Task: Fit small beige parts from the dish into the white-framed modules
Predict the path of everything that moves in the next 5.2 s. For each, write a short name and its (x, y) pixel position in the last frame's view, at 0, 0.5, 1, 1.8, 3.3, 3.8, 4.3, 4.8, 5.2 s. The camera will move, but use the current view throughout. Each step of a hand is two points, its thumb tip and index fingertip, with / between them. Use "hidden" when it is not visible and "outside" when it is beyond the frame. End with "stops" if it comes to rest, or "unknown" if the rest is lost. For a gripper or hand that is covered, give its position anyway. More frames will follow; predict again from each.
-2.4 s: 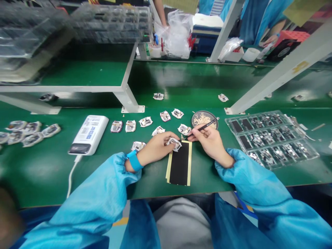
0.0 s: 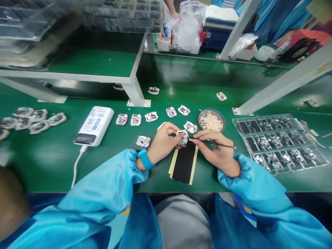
black tweezers: (213, 143) (212, 135) (284, 111) (287, 112) (202, 132) (203, 131) (204, 132) (200, 133) (201, 130)
white-framed module: (182, 138) (182, 138) (184, 137) (183, 141) (187, 131) (188, 131) (189, 132) stops
left hand: (187, 134)/(178, 131) (187, 133)/(179, 131) (185, 132)/(182, 129) (187, 144)/(186, 132) (184, 132)/(188, 129) (188, 139)/(188, 127) (190, 140)/(189, 129) (189, 139)/(190, 131) (188, 136)/(191, 132)
right hand: (195, 143)/(199, 140) (197, 138)/(203, 136) (272, 112)/(259, 122) (270, 116)/(272, 114) (189, 137)/(191, 143) (190, 136)/(193, 132) (188, 138)/(191, 131) (186, 137)/(187, 136) (186, 134)/(192, 137)

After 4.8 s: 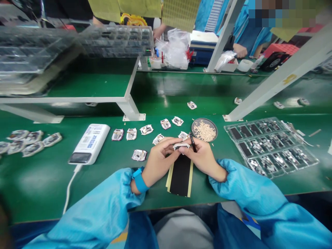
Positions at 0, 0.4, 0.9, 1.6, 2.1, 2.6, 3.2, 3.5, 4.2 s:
black tweezers: (193, 143) (194, 140) (197, 136) (195, 140) (194, 143) (190, 146) (220, 120) (211, 128) (197, 137)
white-framed module: (181, 145) (182, 143) (180, 141) (181, 145) (178, 145) (178, 145) hidden hidden (152, 105)
white-framed module: (192, 105) (192, 105) (192, 105) (192, 105) (192, 105) (192, 105) (192, 105) (186, 107) (162, 137)
small circuit board: (181, 147) (182, 144) (180, 142) (181, 145) (178, 145) (178, 145) hidden hidden (152, 105)
left hand: (182, 150)/(184, 141) (182, 147)/(184, 143) (182, 143)/(183, 137) (182, 146)/(183, 141) (180, 146)/(184, 142) (179, 147)/(185, 143) (172, 104)/(167, 99) (182, 109)/(176, 106) (172, 143)/(170, 140)
right hand: (179, 148)/(181, 147) (179, 145)/(186, 147) (184, 139)/(184, 136) (189, 142)/(190, 141) (186, 147)/(185, 144) (185, 148)/(182, 146) (214, 119)/(210, 126) (206, 127)/(201, 137) (187, 142)/(187, 141)

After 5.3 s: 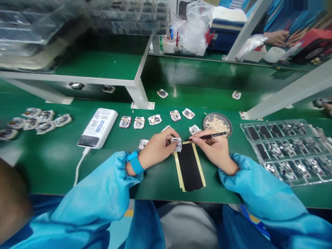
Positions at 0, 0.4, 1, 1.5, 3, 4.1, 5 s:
black tweezers: (209, 136) (207, 141) (201, 148) (203, 152) (209, 145) (291, 146) (204, 136)
white-framed module: (176, 144) (175, 144) (175, 145) (177, 144) (188, 142) (211, 168) (200, 153)
left hand: (179, 142)/(179, 140) (179, 142)/(177, 139) (179, 141)/(177, 138) (180, 139)/(178, 135) (180, 139)/(178, 133) (189, 145)/(182, 143) (184, 145)/(186, 132)
right hand: (194, 138)/(195, 137) (190, 142)/(192, 139) (187, 147)/(186, 145) (189, 150)/(187, 146) (193, 147)/(195, 144) (279, 150)/(285, 150) (191, 145)/(192, 149)

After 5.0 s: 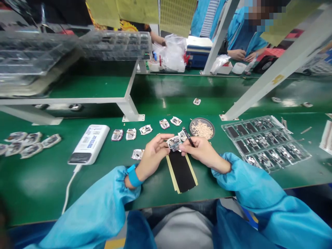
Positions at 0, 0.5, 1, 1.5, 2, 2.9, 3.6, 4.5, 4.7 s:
black tweezers: (189, 138) (188, 137) (190, 137) (187, 136) (189, 137) (185, 142) (205, 122) (208, 133) (202, 139)
white-framed module: (174, 143) (175, 143) (177, 143) (178, 144) (179, 145) (176, 144) (164, 104) (157, 104) (157, 104)
white-framed module: (197, 101) (197, 101) (197, 101) (197, 101) (197, 101) (197, 101) (197, 101) (177, 122) (171, 135)
small circuit board: (175, 145) (175, 144) (177, 144) (178, 144) (179, 146) (176, 144) (164, 104) (157, 104) (157, 104)
left hand: (172, 148)/(174, 137) (177, 149)/(176, 138) (179, 150)/(177, 138) (179, 150)/(178, 140) (179, 148)/(182, 142) (174, 147)/(179, 142) (164, 107)/(166, 104) (181, 128)/(176, 114) (178, 141)/(172, 130)
right hand: (178, 147)/(181, 152) (180, 144)/(184, 151) (177, 146)/(185, 148) (177, 148)/(178, 140) (176, 147)/(182, 146) (180, 147)/(178, 144) (203, 125)/(201, 126) (198, 141)/(197, 140) (191, 150)/(192, 148)

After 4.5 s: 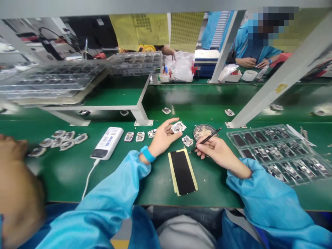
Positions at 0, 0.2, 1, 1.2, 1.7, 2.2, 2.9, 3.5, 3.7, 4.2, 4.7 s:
black tweezers: (207, 138) (202, 144) (190, 140) (191, 140) (200, 146) (199, 149) (201, 148) (202, 145) (202, 149) (201, 148) (255, 131)
white-framed module: (178, 127) (169, 138) (167, 150) (166, 150) (170, 148) (171, 148) (173, 145) (175, 149) (175, 149) (179, 150) (191, 155)
left hand: (183, 133)/(179, 120) (179, 144)/(175, 134) (174, 150)/(172, 150) (174, 149)/(172, 149) (178, 148)/(176, 145) (178, 148)/(176, 145) (179, 146)/(178, 141) (183, 152)/(183, 145) (184, 154)/(185, 146) (185, 155)/(186, 147) (186, 159)/(182, 145)
right hand: (197, 146)/(197, 145) (190, 153)/(193, 152) (178, 147)/(183, 145) (179, 144)/(184, 144) (184, 148)/(187, 146) (183, 149)/(185, 148) (185, 150)/(188, 148) (188, 151)/(192, 149) (186, 153)/(187, 151) (185, 150)/(188, 148) (246, 126)/(228, 135)

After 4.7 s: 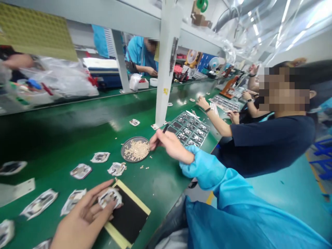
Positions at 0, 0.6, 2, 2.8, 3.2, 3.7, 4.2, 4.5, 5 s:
black tweezers: (164, 130) hidden (158, 150) (127, 175) (128, 172) (127, 171) (125, 174) stops
white-framed module: (110, 199) (113, 203) (111, 202) (104, 192) (108, 188) (109, 188) (108, 189) (111, 187) (111, 186)
small circuit board: hidden hidden (151, 157) (107, 194) (108, 190) (109, 190) (108, 190) (111, 187) (111, 187)
left hand: (118, 199)/(111, 183) (118, 195)/(116, 193) (112, 192)/(112, 194) (94, 192)/(103, 183) (112, 194)/(109, 180) (113, 194)/(109, 179) (108, 192)/(110, 181) stops
right hand: (156, 131)/(151, 143) (187, 132)/(190, 131) (153, 159)/(156, 156) (111, 190)/(121, 190) (111, 187)/(123, 188) (112, 186)/(124, 187) (108, 191)/(114, 183) (105, 194)/(115, 187) (105, 191)/(119, 184)

